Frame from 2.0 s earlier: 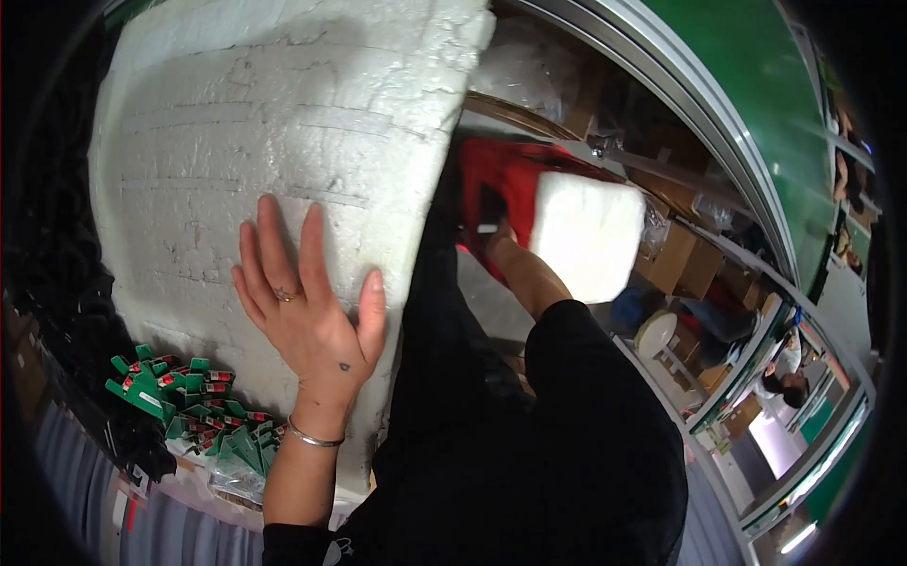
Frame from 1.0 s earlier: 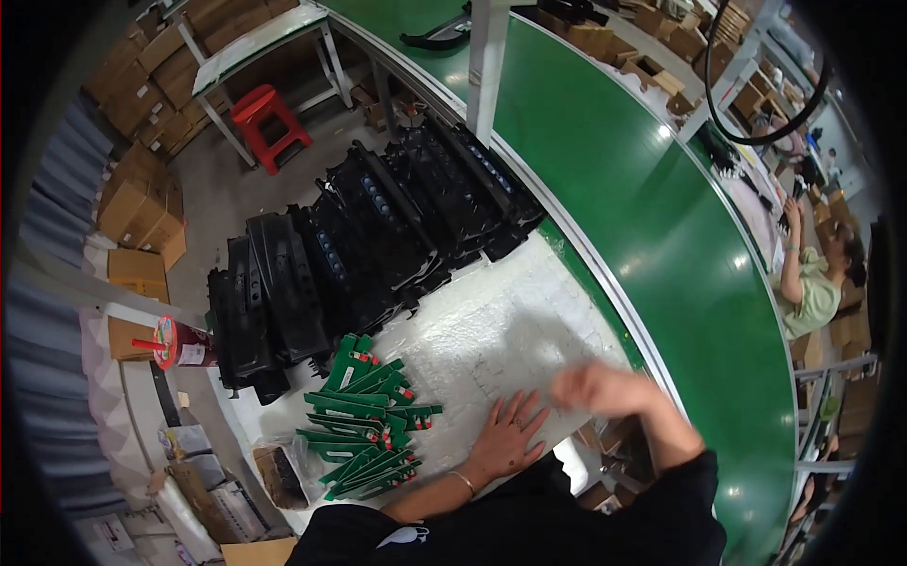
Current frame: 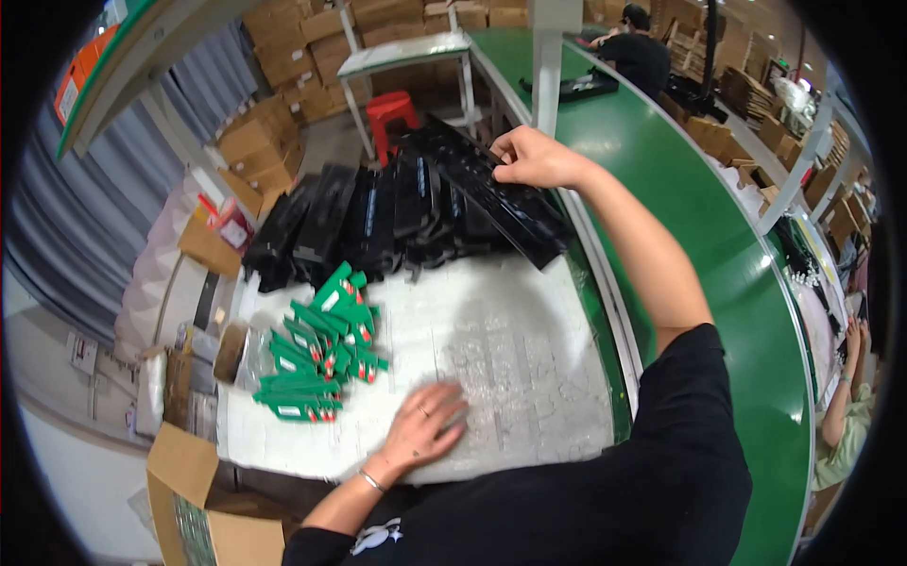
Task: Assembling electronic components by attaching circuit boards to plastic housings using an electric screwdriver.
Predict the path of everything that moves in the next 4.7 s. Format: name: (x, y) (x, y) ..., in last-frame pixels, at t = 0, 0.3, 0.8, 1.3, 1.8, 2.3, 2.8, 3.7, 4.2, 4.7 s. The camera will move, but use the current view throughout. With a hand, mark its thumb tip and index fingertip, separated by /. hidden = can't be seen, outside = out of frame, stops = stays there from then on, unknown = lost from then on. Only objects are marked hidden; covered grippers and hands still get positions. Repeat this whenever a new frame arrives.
black plastic housing: (485, 201) (478, 404) (472, 438) (458, 437) (474, 442) stops
black plastic housing: (489, 184) (474, 375) (449, 385) (458, 384) (462, 389) (468, 388) (472, 401) stops
black plastic housing: hidden hidden hidden hidden hidden hidden hidden (539, 186) (478, 321) (476, 352)
left hand: (462, 424)/(466, 401) (445, 417)/(460, 397) (445, 462)/(445, 448) (427, 435)/(432, 419) (431, 375)/(432, 369) (430, 374)/(430, 366) (442, 388)/(443, 380) (462, 403)/(459, 381) (418, 375)/(415, 359) (454, 350)/(455, 328)
right hand: (505, 179)/(515, 174) (479, 363)/(478, 354) (467, 369)/(466, 361) (486, 428)/(478, 415) (488, 386)/(482, 367) (502, 370)/(496, 360) (498, 389)/(491, 375) (552, 187)/(563, 180) (516, 297)/(523, 293) (505, 192)/(512, 185)

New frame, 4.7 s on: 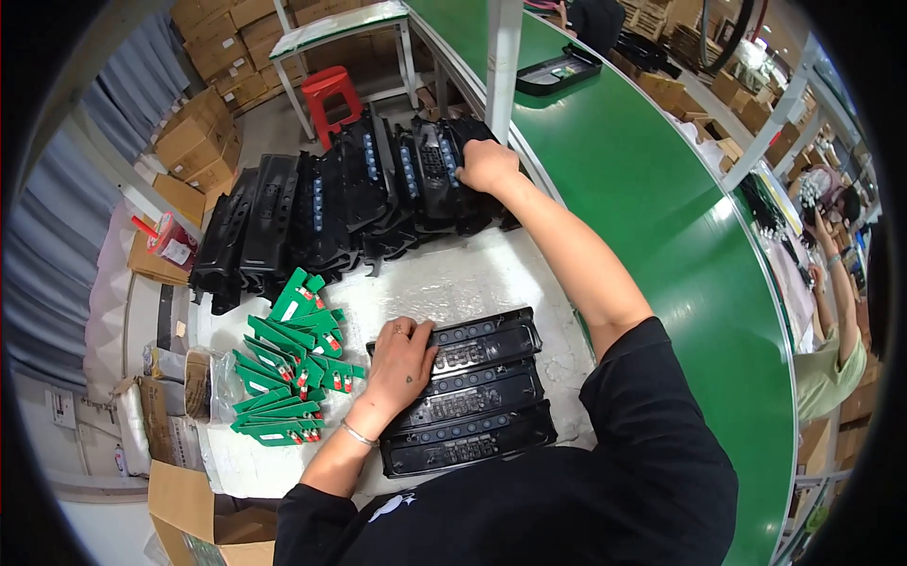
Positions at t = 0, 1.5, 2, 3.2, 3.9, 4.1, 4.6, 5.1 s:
black plastic housing: (475, 170) (438, 309) stops
black corded electric screwdriver: hidden hidden hidden (567, 280) (541, 280) stops
green circuit board: hidden hidden hidden hidden hidden (311, 437) (324, 405) (409, 373)
left hand: (434, 348)/(431, 325) (425, 394)/(418, 372) (374, 462)/(374, 431) (237, 407)/(234, 399) (299, 445)/(275, 421) (295, 456)/(277, 436) (305, 438)/(235, 399) (371, 362)/(421, 336)
right hand: (466, 170)/(473, 161) outside unknown

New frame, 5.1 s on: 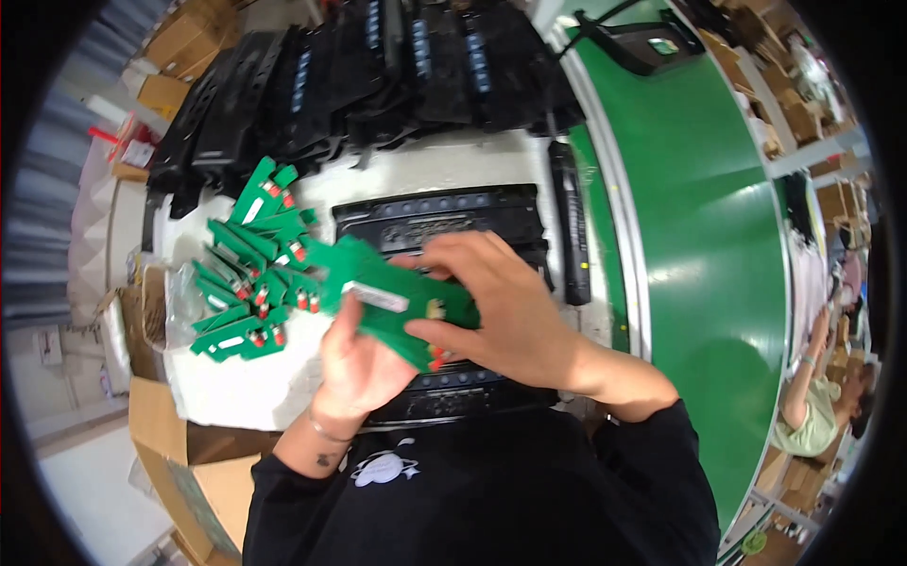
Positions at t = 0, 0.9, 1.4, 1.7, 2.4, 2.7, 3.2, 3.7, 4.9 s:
green circuit board: (390, 300) (434, 211) stops
green circuit board: hidden (406, 325) (396, 316) (391, 313) (388, 308) (380, 298) (449, 269) (440, 272) hidden
green circuit board: hidden hidden hidden hidden hidden hidden (257, 279) (271, 275) (415, 267)
left hand: (338, 288)/(411, 254) (415, 358)/(449, 288) (403, 359)/(443, 284) (397, 357)/(438, 281) (395, 348)/(431, 272) (391, 351)/(408, 255) (245, 287)/(275, 217) (247, 268)/(282, 218) (253, 283)/(326, 221)
right hand: (422, 324)/(432, 261) (479, 228)/(459, 194) (474, 230)/(467, 206) (496, 228)/(483, 213) (496, 226)/(484, 210) (421, 341)/(434, 305) (504, 299)/(489, 254) (494, 298)/(486, 264) (450, 321)/(450, 268)

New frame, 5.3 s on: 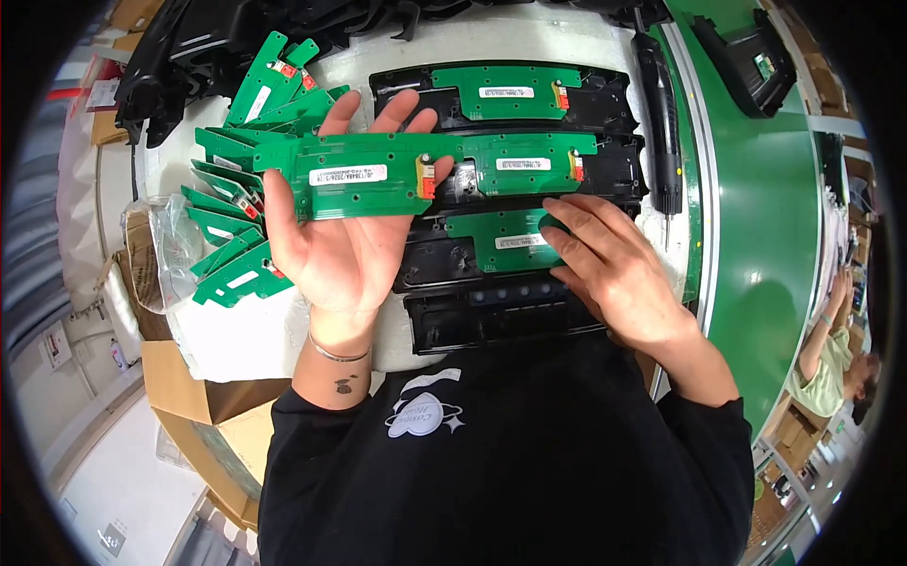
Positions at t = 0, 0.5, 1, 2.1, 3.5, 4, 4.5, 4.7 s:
black corded electric screwdriver: (659, 127) (659, 127) (659, 127) (659, 127) (659, 127) (659, 127) (628, 107) (643, 120)
green circuit board: (351, 175) (409, 198) (474, 226) (528, 307) (532, 315) stops
right hand: (569, 264)/(562, 231) (583, 265)/(577, 234) (523, 263)/(529, 220) (584, 320)/(583, 302) (856, 320)/(848, 338) (736, 132)/(726, 118) (612, 129)/(666, 93) (638, 133)/(658, 107)

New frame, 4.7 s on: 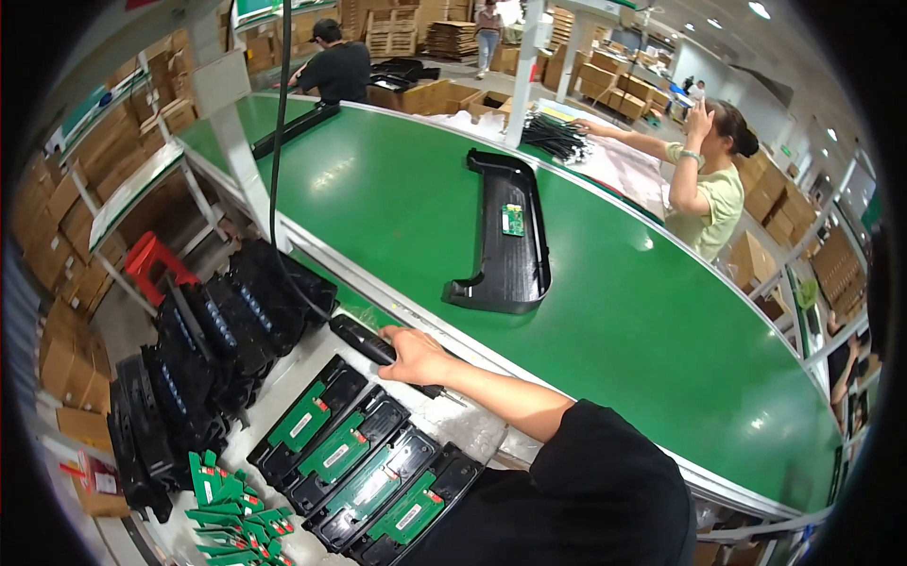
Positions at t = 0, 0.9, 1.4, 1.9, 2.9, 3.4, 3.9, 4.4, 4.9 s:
black corded electric screwdriver: (385, 354) (376, 336) (366, 357) (330, 361) (336, 446) (300, 451) (258, 371) (243, 373) (242, 444)
left hand: (167, 547)/(170, 552) (159, 532)/(162, 520) (300, 478)/(311, 462) (332, 463)/(341, 458) (313, 459)/(324, 450) (307, 460)/(320, 448) (323, 458)/(339, 453) (316, 461)/(324, 450) (298, 461)/(308, 454)
right hand: (384, 370)/(387, 335) (335, 391)/(300, 320) (316, 414)/(286, 345) (333, 409)/(303, 341) (360, 472)/(336, 415) (320, 469)/(290, 422) (259, 356)/(251, 339) (247, 365)/(248, 360) (260, 439)/(232, 408)

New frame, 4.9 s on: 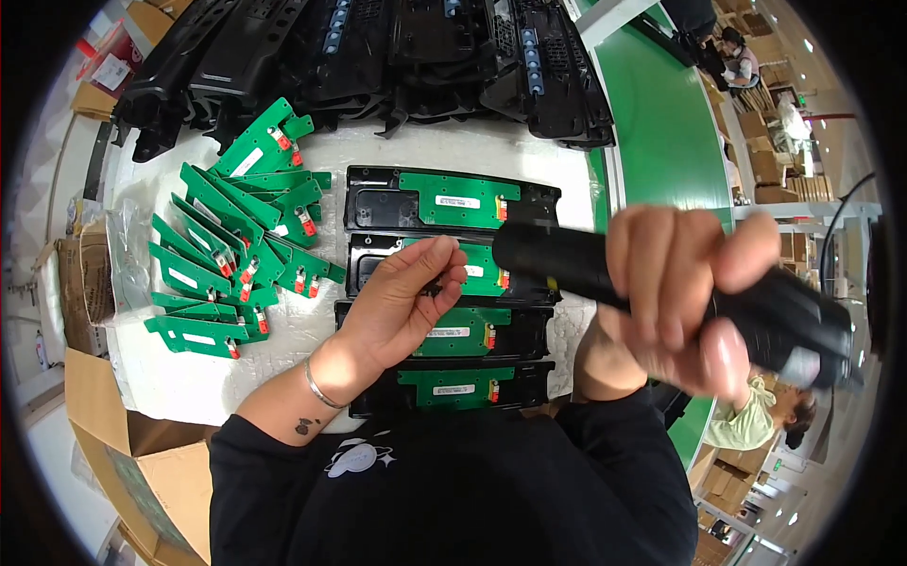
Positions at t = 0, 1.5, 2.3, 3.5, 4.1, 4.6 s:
black corded electric screwdriver: (666, 290) (535, 103) (574, 118) (636, 171) (626, 248) (486, 85)
handful of small black screws: (432, 289) (426, 287) (447, 292) (418, 270) (422, 271) (453, 302)
left hand: (434, 242)/(452, 247) (443, 249)/(459, 242) (454, 249)/(486, 255) (422, 229)/(440, 228) (413, 217)/(456, 228) (462, 261)/(485, 277)
right hand: (712, 332)/(730, 253) (490, 104)/(493, 88) (536, 103)/(541, 74) (621, 158)/(611, 114) (619, 229)/(619, 141) (430, 87)/(434, 63)

